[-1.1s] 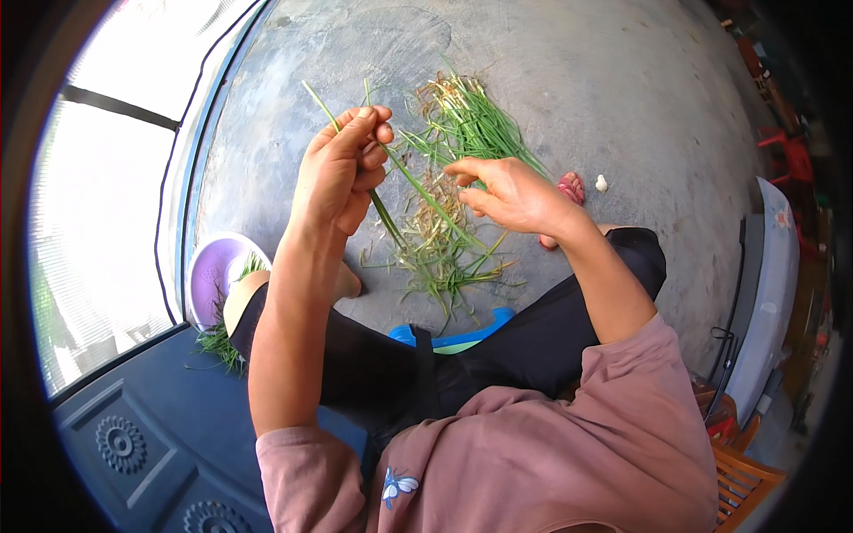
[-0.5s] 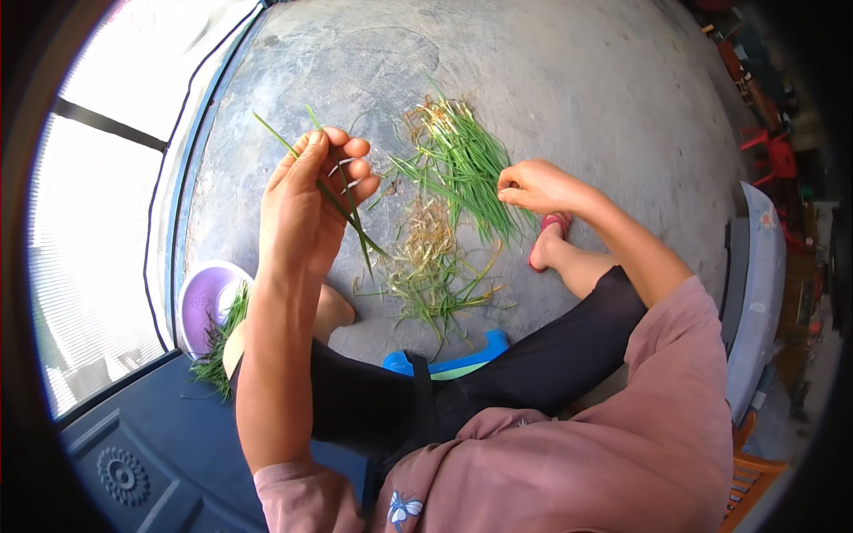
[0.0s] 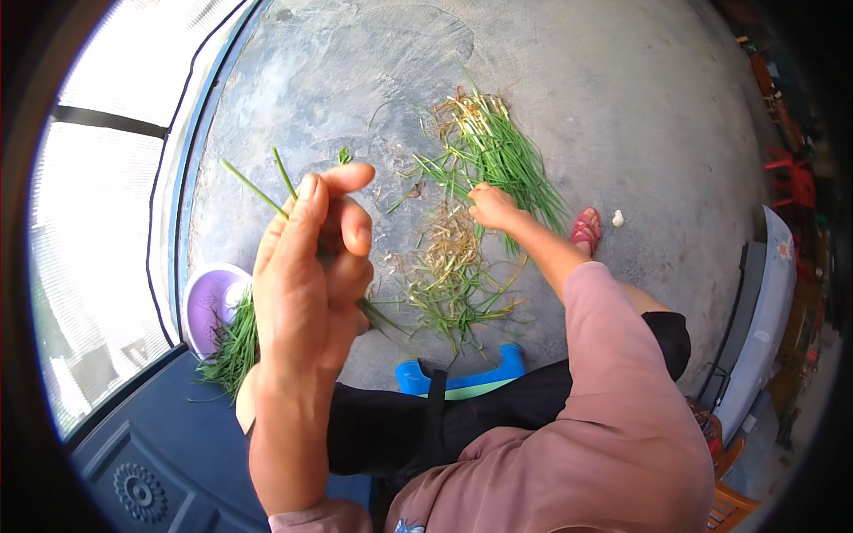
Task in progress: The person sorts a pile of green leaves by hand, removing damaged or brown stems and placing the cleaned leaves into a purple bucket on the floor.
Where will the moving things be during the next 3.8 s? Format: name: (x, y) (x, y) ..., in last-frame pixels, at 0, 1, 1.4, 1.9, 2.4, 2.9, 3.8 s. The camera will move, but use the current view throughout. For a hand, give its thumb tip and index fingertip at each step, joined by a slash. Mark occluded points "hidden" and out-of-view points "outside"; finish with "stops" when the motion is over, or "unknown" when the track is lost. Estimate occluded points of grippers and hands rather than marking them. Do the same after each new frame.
small bunch of trimmed green leaves: (312, 240) (413, 235) (456, 210) (482, 227) (443, 237) (448, 241) (440, 239)
long green stalk with thin leaves: hidden (519, 105) (536, 169) (525, 214) (473, 187) (485, 243) (497, 230)
left hand: (312, 178)/(359, 173) (442, 174)/(458, 167) (505, 187)/(490, 148) (533, 233)/(517, 180) (487, 194)/(495, 165) (491, 238)/(487, 215) (487, 229)/(479, 218)
right hand: (472, 212)/(471, 200) (589, 110)/(574, 121) (633, 190)/(602, 192) (587, 245)/(558, 244) (551, 237)/(537, 252) (510, 269)/(516, 227) (527, 220)/(501, 215)

